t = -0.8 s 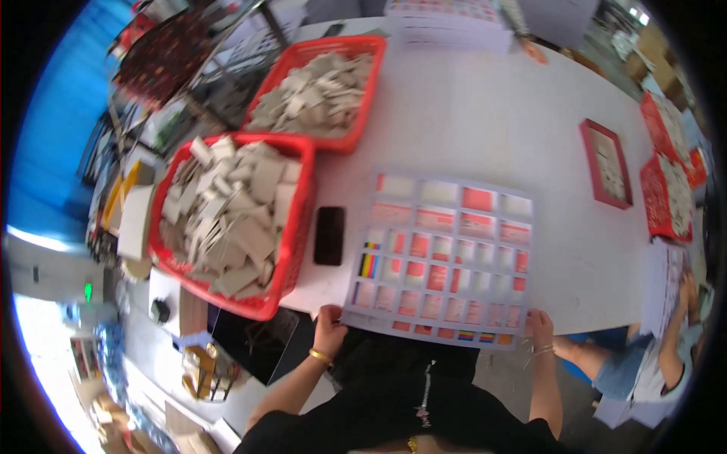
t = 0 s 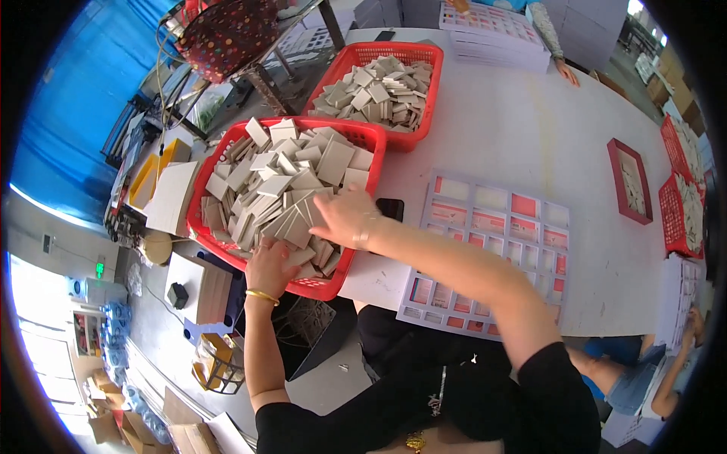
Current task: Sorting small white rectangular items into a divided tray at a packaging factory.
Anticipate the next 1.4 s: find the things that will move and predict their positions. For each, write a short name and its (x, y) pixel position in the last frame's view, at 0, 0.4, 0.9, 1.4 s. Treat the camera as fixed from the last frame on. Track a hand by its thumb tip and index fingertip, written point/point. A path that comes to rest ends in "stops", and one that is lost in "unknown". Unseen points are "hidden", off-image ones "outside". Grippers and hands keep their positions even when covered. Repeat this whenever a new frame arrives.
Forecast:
small stack of off-white cardboard rectangles: (299, 258) (267, 259) (477, 227) (483, 222)
small stack of off-white cardboard rectangles: (311, 210) (299, 195) (541, 170) (529, 199)
left hand: (296, 269)/(284, 256) (268, 275)/(250, 263) (466, 238)/(472, 220) (473, 232)/(482, 219)
right hand: (318, 232)/(324, 199) (308, 225)/(310, 195) (533, 189)/(548, 177) (531, 216)/(540, 200)

